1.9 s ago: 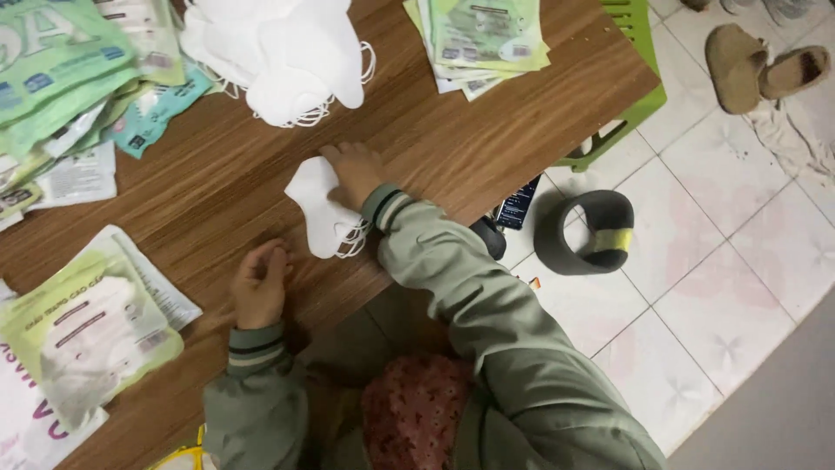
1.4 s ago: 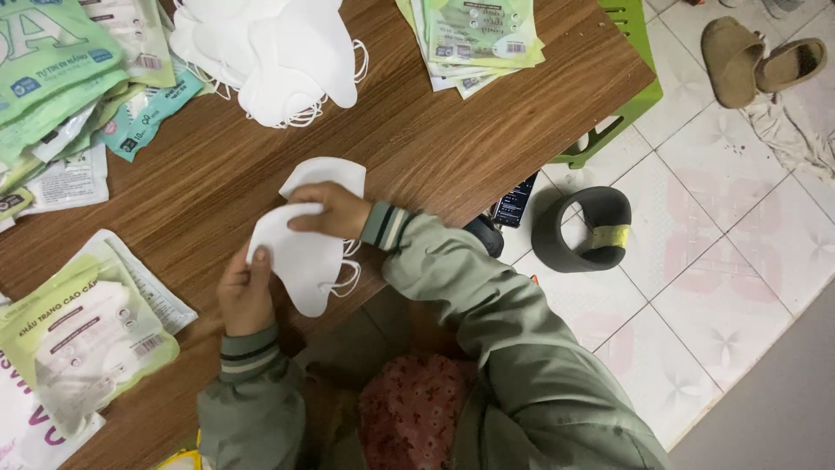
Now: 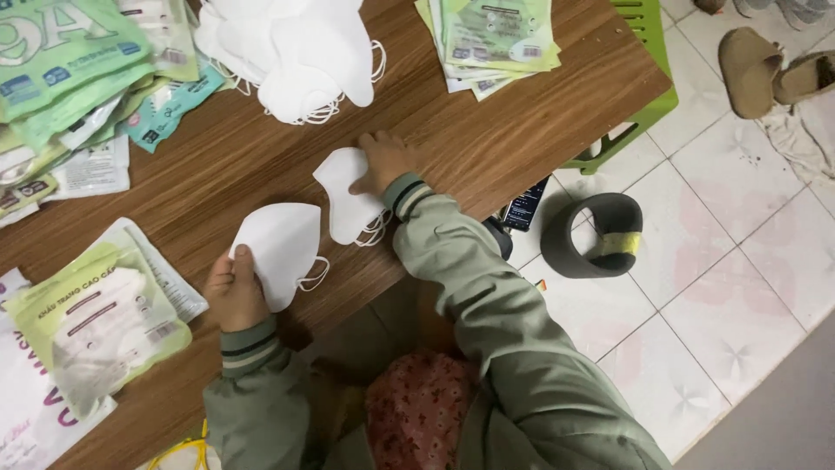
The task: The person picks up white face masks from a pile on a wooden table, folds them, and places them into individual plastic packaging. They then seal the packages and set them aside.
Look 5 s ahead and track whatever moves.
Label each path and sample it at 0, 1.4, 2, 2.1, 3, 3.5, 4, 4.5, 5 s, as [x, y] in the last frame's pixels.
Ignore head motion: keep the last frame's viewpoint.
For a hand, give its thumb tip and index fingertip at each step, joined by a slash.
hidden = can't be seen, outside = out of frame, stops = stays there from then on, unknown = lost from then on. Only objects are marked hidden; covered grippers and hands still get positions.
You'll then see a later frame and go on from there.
stack of white face masks: [279, 248] [282, 249] [301, 254] [301, 254] [273, 251] [283, 252] [304, 255] [299, 247] [292, 243]
white face mask: [348, 191] [339, 181] [309, 244] [309, 244] hidden hidden hidden hidden hidden
white face mask: hidden hidden [347, 169] [347, 169] [341, 202] [321, 244] [313, 255] hidden hidden
small bunch of white face masks: [307, 72] [307, 72] [307, 72] [307, 72] [307, 72] [307, 72] [307, 72] [307, 72] [271, 35]
left hand: [241, 248]/[243, 241] [248, 247]/[252, 243] [257, 248]/[266, 240] [258, 244]/[266, 236] [236, 249]/[241, 239] [255, 247]/[262, 240] [266, 243]/[273, 236] [258, 243]/[264, 236] [253, 242]/[262, 236]
right hand: [348, 187]/[362, 149] [356, 144]/[359, 135] [316, 203]/[321, 197] [317, 205]/[321, 198] [350, 180]/[355, 167] [321, 218]/[314, 203] [308, 231]/[302, 208] [299, 177]/[300, 154] [214, 45]/outside

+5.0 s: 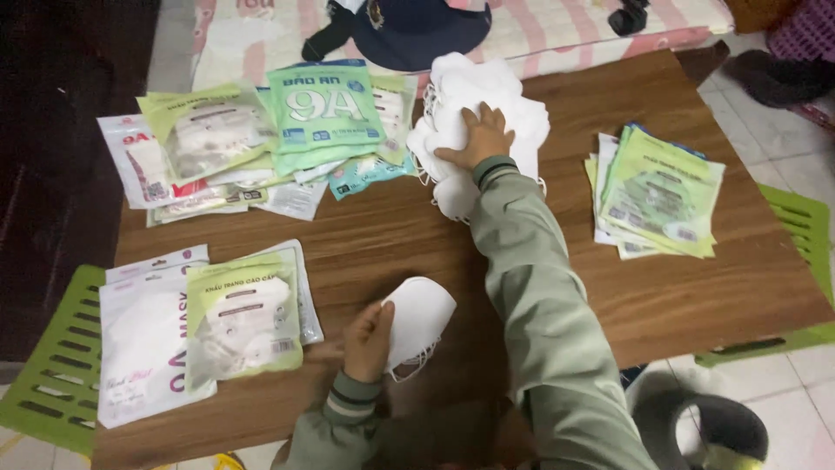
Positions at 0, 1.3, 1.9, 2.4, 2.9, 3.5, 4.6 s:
stack of white face masks: [416, 317] [411, 312] [399, 300] [385, 282] [390, 303] [409, 298] [410, 316]
small bunch of white face masks: [472, 154] [499, 283] [512, 278] [512, 278] [512, 278] [512, 278] [506, 287]
white face mask: hidden [509, 273] [481, 215] [394, 282] [397, 306] [412, 298] hidden
left hand: [388, 304]/[394, 301] [379, 300]/[384, 292] [374, 291]/[373, 286] [353, 267]/[360, 280] [362, 282]/[363, 279] [377, 280]/[382, 274] [399, 305]/[408, 292]
right hand: [433, 150]/[464, 110] [506, 258]/[543, 218] [491, 223]/[499, 205] [422, 281]/[420, 255] [406, 292]/[407, 277] [427, 278]/[431, 279] [488, 260]/[494, 240]

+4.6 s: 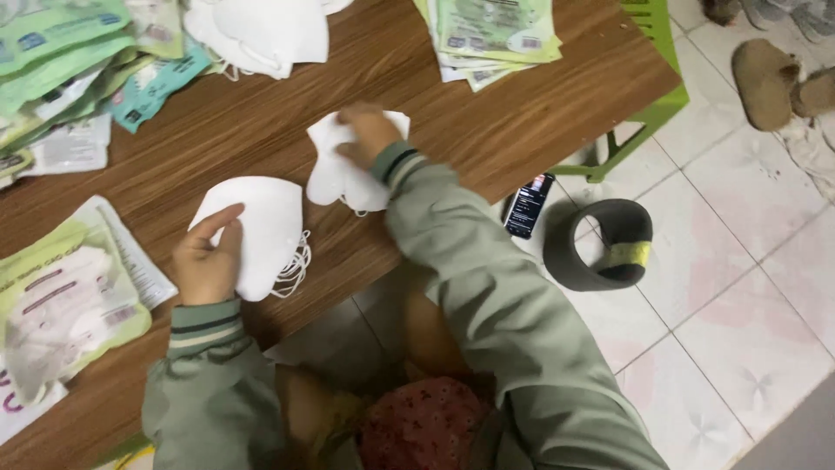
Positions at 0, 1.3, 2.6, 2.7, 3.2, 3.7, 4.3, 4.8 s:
stack of white face masks: [254, 231] [245, 227] [243, 227] [244, 228] [248, 229] [247, 229] [249, 228] [238, 226]
white face mask: hidden hidden hidden hidden hidden hidden [338, 154] [300, 135]
left hand: [236, 224]/[237, 206] [232, 216]/[230, 204] [205, 209]/[209, 209] [205, 209]/[211, 207] [211, 209]/[217, 209] [212, 209]/[217, 208] [213, 208]/[218, 208] [199, 211]/[204, 209]
right hand: [336, 145]/[335, 120] [354, 151]/[369, 98] [300, 150]/[302, 133] [323, 138]/[329, 108] [340, 145]/[355, 93] [346, 142]/[359, 95] [346, 118]/[350, 118] [311, 84]/[311, 72]

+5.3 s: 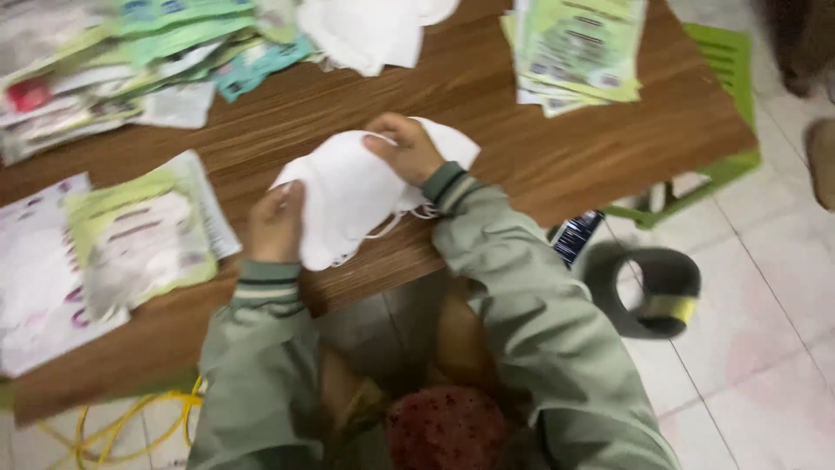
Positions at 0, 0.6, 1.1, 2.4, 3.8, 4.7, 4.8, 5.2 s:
small bunch of white face masks: [441, 154] [441, 154] [423, 167] [416, 169] [439, 160] [408, 173] stops
white face mask: [354, 183] [343, 205] hidden hidden hidden hidden hidden hidden
white face mask: hidden hidden hidden [411, 165] [369, 198] hidden hidden hidden
left hand: [302, 182]/[300, 182] [305, 185]/[309, 184] [284, 184]/[291, 188] [289, 185]/[297, 190] [294, 190]/[304, 197] [306, 190]/[315, 195] [307, 189]/[316, 194] [308, 192]/[305, 195]
right hand: [365, 137]/[365, 130] [346, 156]/[348, 150] [416, 142]/[425, 123] [432, 135]/[430, 131] [365, 150]/[364, 145] [398, 145]/[401, 132] [413, 158]/[423, 131] [418, 165]/[438, 128]

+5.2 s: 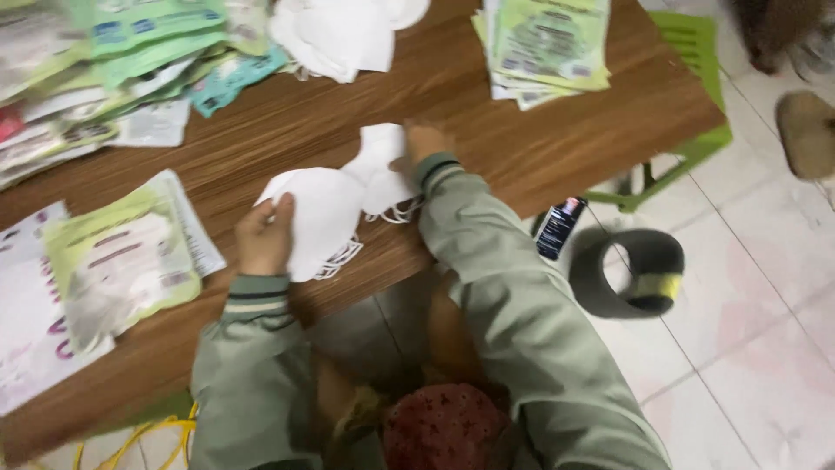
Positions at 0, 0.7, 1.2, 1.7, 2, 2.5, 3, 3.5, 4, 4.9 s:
small bunch of white face masks: [382, 168] [382, 168] [393, 163] [405, 158] [405, 158] [405, 158] [385, 172] stops
white face mask: [384, 166] [384, 159] [357, 186] [333, 216] [324, 211] hidden hidden hidden hidden hidden
left hand: [286, 198]/[283, 201] [285, 201]/[284, 199] [278, 196]/[280, 194] [298, 196]/[308, 198] [304, 194]/[297, 192] [304, 208]/[308, 191] stops
right hand: [392, 162]/[408, 124] [393, 117]/[398, 100] [352, 150]/[355, 146] [323, 178]/[323, 174] [315, 186]/[318, 146] [351, 151]/[351, 143] [388, 154]/[408, 129] [391, 152]/[404, 129] [397, 145]/[402, 143] [398, 148]/[411, 127]

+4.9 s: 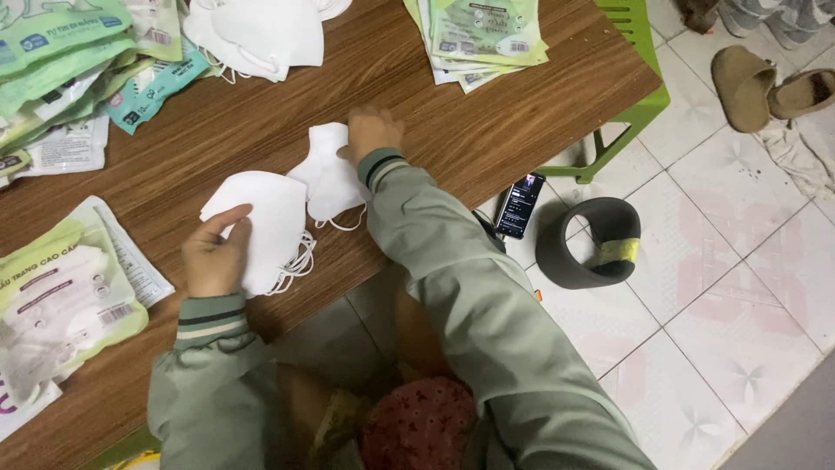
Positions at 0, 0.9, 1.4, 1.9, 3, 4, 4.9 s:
small bunch of white face masks: [330, 172] [305, 176] [305, 176] [332, 163] [330, 163] [333, 173] [322, 171]
white face mask: [331, 170] [326, 152] [284, 220] hidden hidden hidden hidden
left hand: [245, 223]/[248, 206] [232, 216]/[236, 208] [254, 208]/[258, 205] [223, 212]/[233, 218] [231, 211]/[239, 216] [235, 211]/[244, 213] [229, 214]/[233, 217]
right hand: [344, 147]/[355, 124] [323, 117]/[325, 111] [276, 190]/[277, 183] [343, 147]/[364, 118] [354, 130]/[351, 126] [358, 145]/[358, 145] [341, 152]/[348, 150]

